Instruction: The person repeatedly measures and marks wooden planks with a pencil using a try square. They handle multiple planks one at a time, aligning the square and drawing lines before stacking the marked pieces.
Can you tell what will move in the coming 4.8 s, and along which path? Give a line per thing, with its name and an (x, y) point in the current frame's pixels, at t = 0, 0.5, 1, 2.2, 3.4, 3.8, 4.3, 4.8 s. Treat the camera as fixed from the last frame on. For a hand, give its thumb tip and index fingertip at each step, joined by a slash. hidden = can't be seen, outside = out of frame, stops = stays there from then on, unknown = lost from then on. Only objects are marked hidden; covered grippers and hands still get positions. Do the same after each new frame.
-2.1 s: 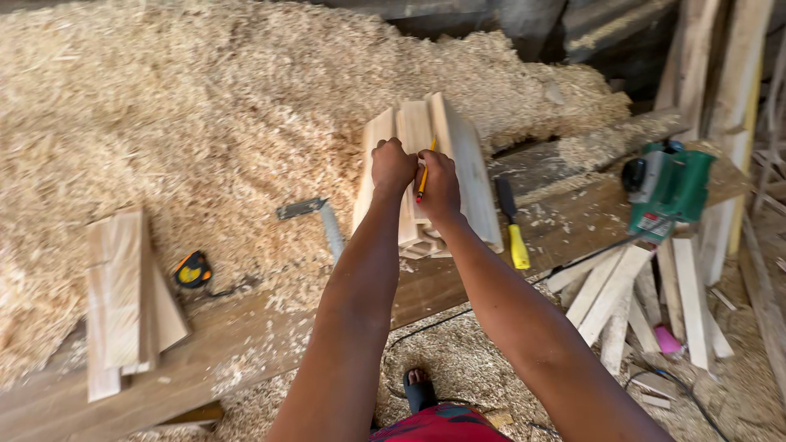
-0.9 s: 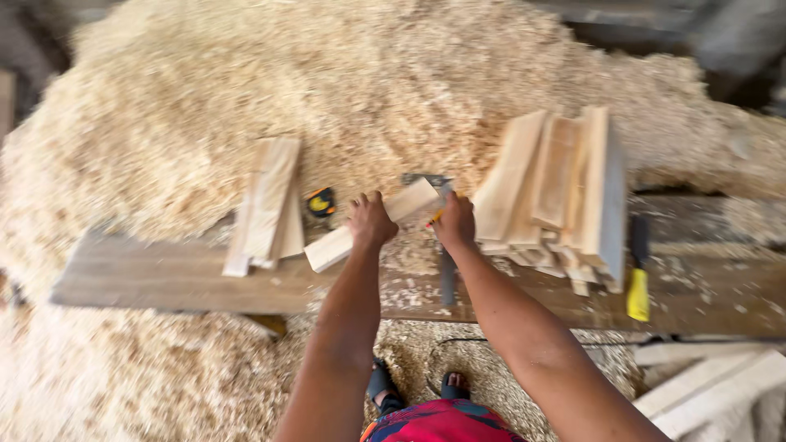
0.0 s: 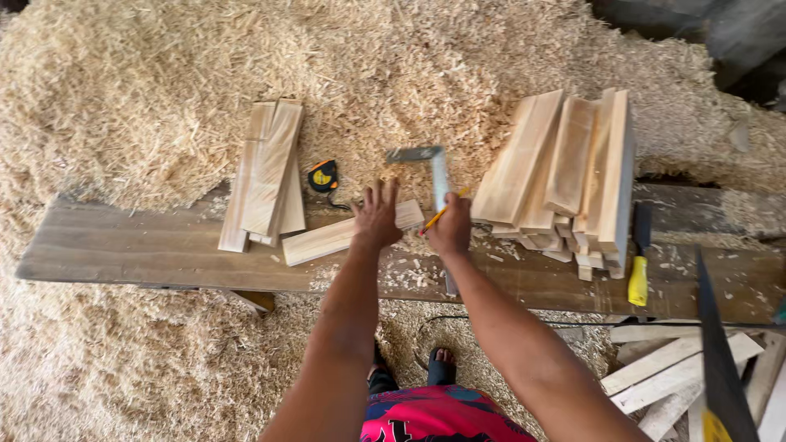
yellow pencil: (435, 219) (421, 248) (420, 253) (436, 221) (443, 221) (436, 215) (451, 242) (440, 230)
metal try square: (441, 189) (415, 224) (415, 228) (416, 230) (419, 230) (416, 230) (417, 230) (435, 203)
left hand: (397, 237)/(394, 179) (397, 239)/(391, 185) (398, 237)/(401, 193) (397, 237)/(401, 193) (395, 237)/(401, 192) (398, 236)/(401, 191) (392, 233)/(400, 189) (380, 239)/(368, 190)
right hand: (429, 216)/(447, 196) (411, 254)/(422, 232) (413, 253)/(420, 239) (426, 214)/(422, 207) (433, 216)/(428, 207) (424, 212)/(421, 202) (441, 235)/(434, 230) (432, 232)/(443, 213)

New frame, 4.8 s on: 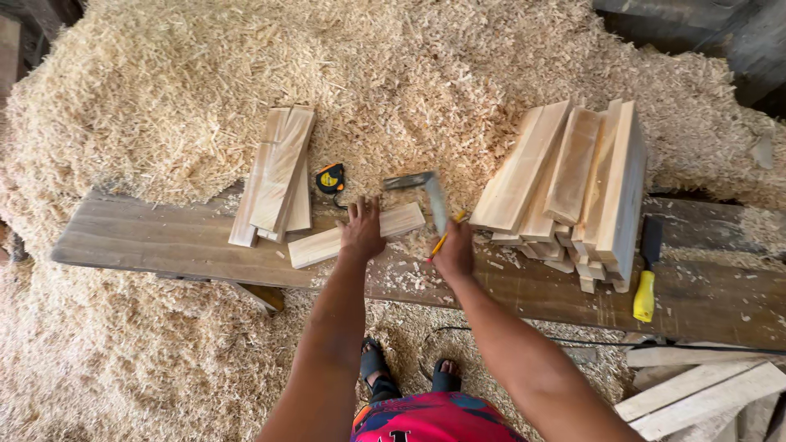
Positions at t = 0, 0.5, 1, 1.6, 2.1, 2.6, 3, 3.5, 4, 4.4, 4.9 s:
yellow pencil: (445, 237) (427, 218) (367, 195) (309, 174) (401, 156) (582, 187) (574, 182) (488, 190) (443, 220) (449, 221) (451, 229)
pale wooden plank: (357, 236) (355, 223) (252, 177) (250, 160) (262, 164) stops
short tan wooden plank: (572, 165) (572, 165) (572, 165) (572, 165) (572, 165) (581, 163) (567, 169) (437, 176) (354, 220) (368, 217) (364, 229)
left hand: (385, 243)/(375, 195) (380, 227)/(368, 203) (291, 165)/(278, 156) (289, 155)/(262, 149) (384, 128)/(365, 119) (577, 171)/(556, 148) (568, 163)/(546, 159) (453, 196)/(432, 162) (359, 234)/(367, 204) (374, 232)/(384, 201) (375, 239)/(386, 211)
right hand: (436, 238)/(448, 220) (417, 215)/(429, 197) (359, 190)/(363, 175) (303, 174)/(301, 156) (395, 155)/(400, 136) (564, 189)/(585, 166) (552, 188)/(578, 162) (481, 192)/(490, 174) (434, 230)/(451, 211) (438, 226)/(456, 210) (444, 227)/(458, 209)

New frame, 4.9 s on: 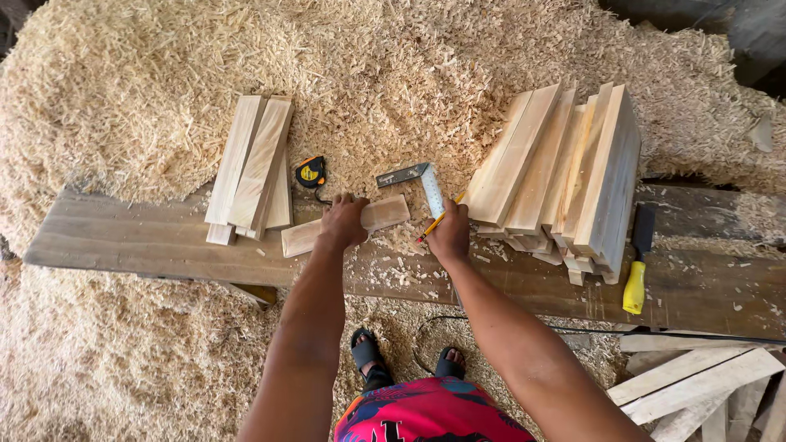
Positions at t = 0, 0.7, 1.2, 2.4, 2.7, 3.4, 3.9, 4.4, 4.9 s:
yellow pencil: (438, 221) (411, 242) (413, 244) (448, 227) (431, 217) (442, 225) (417, 251) (413, 239) (411, 223)
metal try square: (436, 201) (407, 225) (406, 226) (409, 231) (408, 229) (409, 231) (407, 226) (410, 213) (405, 199)
left hand: (360, 234)/(370, 204) (387, 240)/(386, 190) (385, 234)/(398, 200) (387, 235)/(400, 201) (384, 233)/(400, 201) (388, 233)/(400, 201) (383, 232)/(399, 194) (374, 237)/(370, 190) (375, 233)/(363, 204)
right hand: (431, 219)/(445, 201) (402, 244)/(414, 223) (405, 243)/(416, 228) (430, 220)/(425, 225) (418, 211)/(417, 203) (426, 218)/(423, 223) (407, 255)/(419, 228) (412, 242)/(421, 216) (405, 226)/(417, 201)

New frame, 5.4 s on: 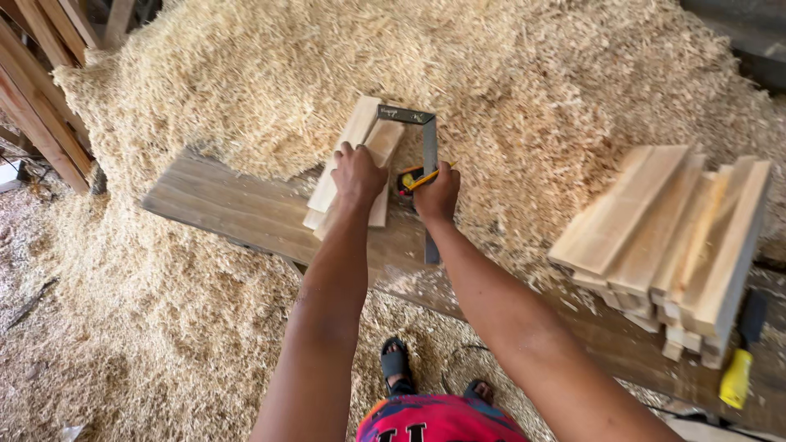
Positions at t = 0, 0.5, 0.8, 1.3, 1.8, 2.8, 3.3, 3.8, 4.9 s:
yellow pencil: (425, 179) (387, 171) (399, 169) (489, 204) (506, 265) hidden hidden (523, 234) (494, 265)
metal try square: (430, 153) (399, 153) (412, 150) (498, 184) (523, 232) (524, 236) (502, 192) (535, 219) (500, 245)
short tan wooden plank: (360, 178) (327, 171) stops
long pale wooden plank: (634, 207) (634, 207) (634, 207) (634, 207) (635, 209) (620, 219) (570, 185) (451, 205) (423, 242)
left hand: (383, 171)/(366, 158) (358, 162)/(338, 155) (361, 161)/(337, 148) (469, 147)/(460, 124) (608, 237)/(592, 214) (606, 250)/(576, 213) (576, 205)/(547, 176) (457, 218)/(440, 186) (424, 254)/(426, 225)
right hand: (422, 179)/(435, 166) (391, 167)/(407, 155) (400, 166)/(418, 156) (483, 204)/(505, 192) (506, 261)/(523, 249) (511, 264)/(520, 255) (511, 239)/(528, 233) (521, 236)/(542, 224) (493, 268)/(509, 251)

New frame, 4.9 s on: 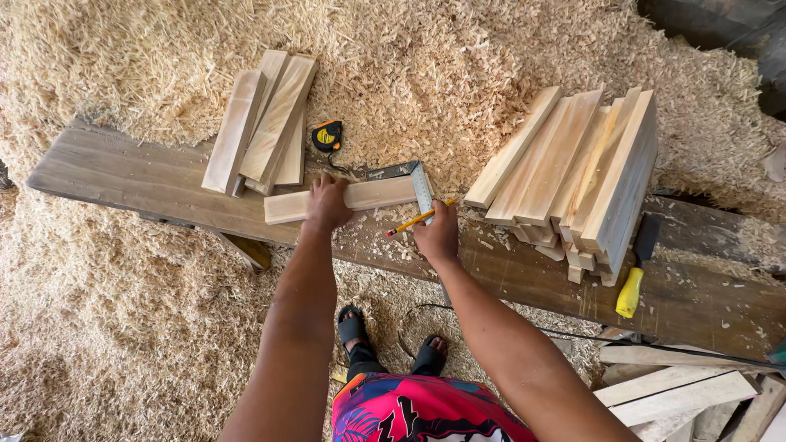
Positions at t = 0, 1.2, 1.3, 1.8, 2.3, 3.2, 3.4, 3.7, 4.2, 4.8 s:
yellow pencil: (421, 217) (452, 199) (451, 199) (451, 197) (453, 200) (463, 189) (464, 187) (449, 189) (463, 199) (430, 193)
left hand: (353, 214)/(353, 185) (407, 211)/(420, 179) stops
right hand: (420, 220)/(434, 203) (442, 189)/(439, 183) (439, 189)/(436, 184) (439, 186)/(433, 182) (438, 189)/(433, 184) (447, 187)/(442, 188) (447, 184)/(443, 186) (436, 183)/(434, 176) (448, 195)/(447, 206) (423, 208)/(436, 203)

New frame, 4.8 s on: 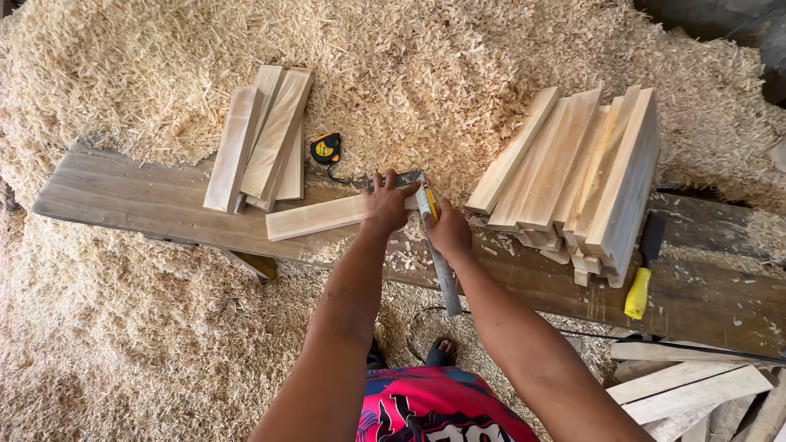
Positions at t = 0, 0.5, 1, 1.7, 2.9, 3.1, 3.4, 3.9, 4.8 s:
yellow pencil: (431, 200) (443, 175) (436, 151) (440, 174) stops
metal try square: (427, 212) (440, 178) (440, 156) (437, 146) stops
long pale wooden plank: (345, 212) (348, 215) (353, 215) (349, 213) (285, 149) (274, 148) (271, 147) (266, 146) (261, 145)
left hand: (410, 216)/(421, 183) (406, 215)/(419, 178) (412, 219)/(422, 185) (390, 223)/(388, 185) (312, 151)/(298, 132) (310, 142)/(285, 133) (310, 134)/(282, 132) (300, 133)/(272, 124) (443, 149)/(439, 125)
right hand: (425, 216)/(439, 210) (435, 194)/(444, 189) (435, 168)/(445, 163) (405, 219)/(400, 187) (328, 126)/(297, 117) (312, 126)/(284, 120) (303, 126)/(284, 127) (307, 141)/(284, 121) (445, 141)/(443, 122)

